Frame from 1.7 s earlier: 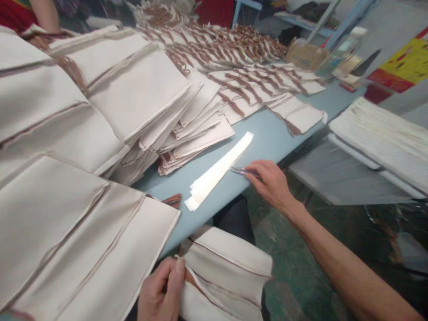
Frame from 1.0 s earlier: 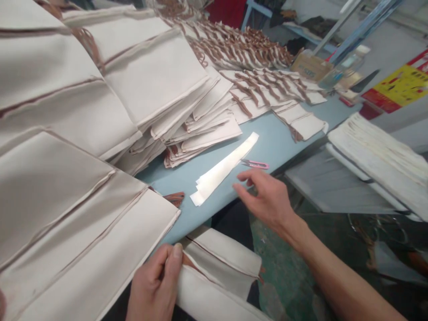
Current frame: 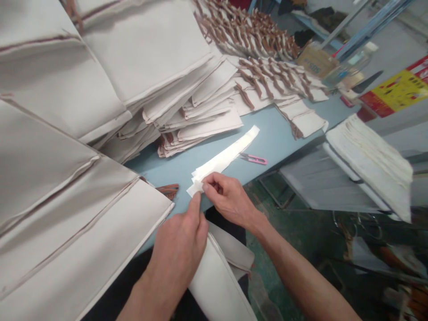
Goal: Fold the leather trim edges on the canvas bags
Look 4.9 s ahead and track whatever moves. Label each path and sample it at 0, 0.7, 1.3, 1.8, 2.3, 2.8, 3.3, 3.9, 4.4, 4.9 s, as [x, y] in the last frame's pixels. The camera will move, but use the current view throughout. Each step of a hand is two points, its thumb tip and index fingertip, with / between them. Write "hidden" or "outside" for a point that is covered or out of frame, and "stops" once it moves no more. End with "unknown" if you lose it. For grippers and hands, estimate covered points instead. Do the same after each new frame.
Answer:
canvas bag with brown leather trim: [219, 276] [219, 276] [219, 276] [219, 276] [219, 276] [219, 276] [221, 288] outside outside outside
white tape strip: [225, 160] [229, 152] [235, 137] [243, 135] [289, 104] [302, 102] [283, 276] [229, 294] [204, 286] [197, 304]
left hand: [196, 215]/[196, 194] [198, 203]/[197, 185] [198, 205]/[196, 186] [194, 208]/[192, 188] [196, 206]/[195, 187] [208, 210]/[202, 189] outside/[311, 297] outside/[258, 311] outside/[253, 309] outside
right hand: [205, 185]/[205, 191] [227, 156]/[227, 164] [267, 92]/[263, 101] [278, 89]/[274, 94] [306, 80]/[299, 84] [358, 53]/[361, 66] unknown

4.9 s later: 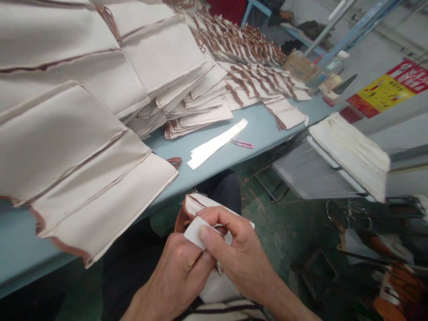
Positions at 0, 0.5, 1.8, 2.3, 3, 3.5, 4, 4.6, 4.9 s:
canvas bag with brown leather trim: [215, 263] [212, 256] [210, 247] [210, 248] [210, 243] [209, 244] [209, 246] [209, 252] [213, 258]
white tape strip: [197, 231] [228, 196] [225, 244] [222, 240] [217, 238] [214, 237] [213, 237] [201, 240] [210, 247]
left hand: [217, 240]/[227, 256] [183, 237]/[196, 244] [201, 237]/[214, 242] [201, 234]/[212, 232] [202, 231]/[207, 231] [195, 233]/[202, 238] [191, 237]/[197, 247] [192, 244]/[193, 261] [187, 240]/[188, 259]
right hand: [199, 229]/[198, 236] [223, 196]/[224, 213] [213, 233]/[214, 245] [211, 225]/[211, 237] [207, 223]/[207, 233] [204, 224]/[206, 232] [195, 227]/[208, 238] [200, 216]/[207, 243] [209, 246]/[223, 256]

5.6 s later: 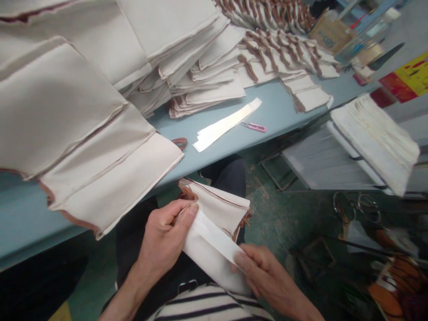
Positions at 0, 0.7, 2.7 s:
canvas bag with brown leather trim: [215, 236] [224, 270] [225, 277]
white tape strip: [219, 241] [228, 290] hidden
left hand: [198, 208]/[204, 215] [200, 232]/[212, 245] unknown
right hand: [229, 250]/[233, 274] [169, 298]/[163, 232] [203, 246]/[237, 240]

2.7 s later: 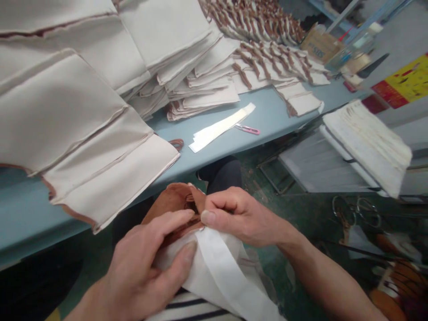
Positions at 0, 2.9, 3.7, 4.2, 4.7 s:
canvas bag with brown leather trim: [211, 259] [263, 211] [226, 240] [211, 231] [207, 227]
white tape strip: hidden hidden [186, 263] [172, 252] [171, 245]

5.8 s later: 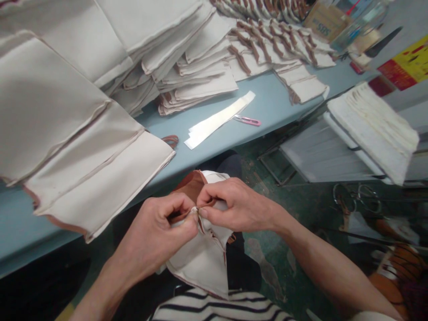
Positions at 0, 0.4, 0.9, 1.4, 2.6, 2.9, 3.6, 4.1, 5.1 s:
canvas bag with brown leather trim: [202, 243] [200, 244] [203, 243] [206, 243] [208, 245] [208, 246] [210, 249] stops
left hand: [194, 217]/[191, 232] [199, 225]/[191, 229] [200, 217]/[191, 229] [193, 220]/[196, 233] [193, 230]/[202, 242] [201, 224]/[199, 242] [198, 227]/[195, 240] [194, 232]/[192, 243] [206, 227]/[201, 239]
right hand: [204, 209]/[203, 215] [197, 211]/[198, 209] [200, 209]/[199, 214] [206, 214]/[207, 222] [211, 222]/[216, 230] [207, 223]/[210, 233] [205, 222]/[210, 229] [205, 224]/[207, 230] [208, 222]/[213, 228]

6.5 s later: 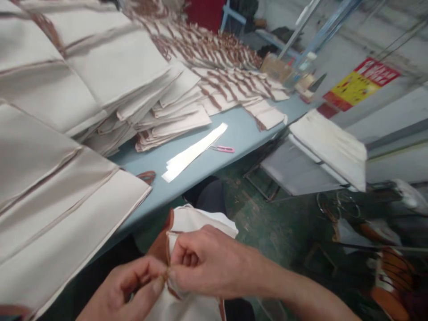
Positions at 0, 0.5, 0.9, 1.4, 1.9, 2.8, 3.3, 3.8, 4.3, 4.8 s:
pink thread snips: [223, 149] [223, 145] [231, 152] [200, 277] [202, 280] [197, 279] [198, 280] [195, 269] [200, 274] [195, 277]
canvas bag with brown leather trim: [194, 267] [191, 273] [189, 278] [186, 285] [189, 295] [189, 296] [189, 297] [194, 302] [194, 297] [192, 297]
right hand: [176, 278]/[182, 280] [223, 147]/[223, 145] [233, 153]/[235, 157] [191, 282]/[202, 302] [196, 282]/[201, 300] [195, 276]/[196, 288] [190, 279]/[189, 289] [187, 269]/[195, 279] [191, 278]/[193, 283] [189, 278]/[186, 288]

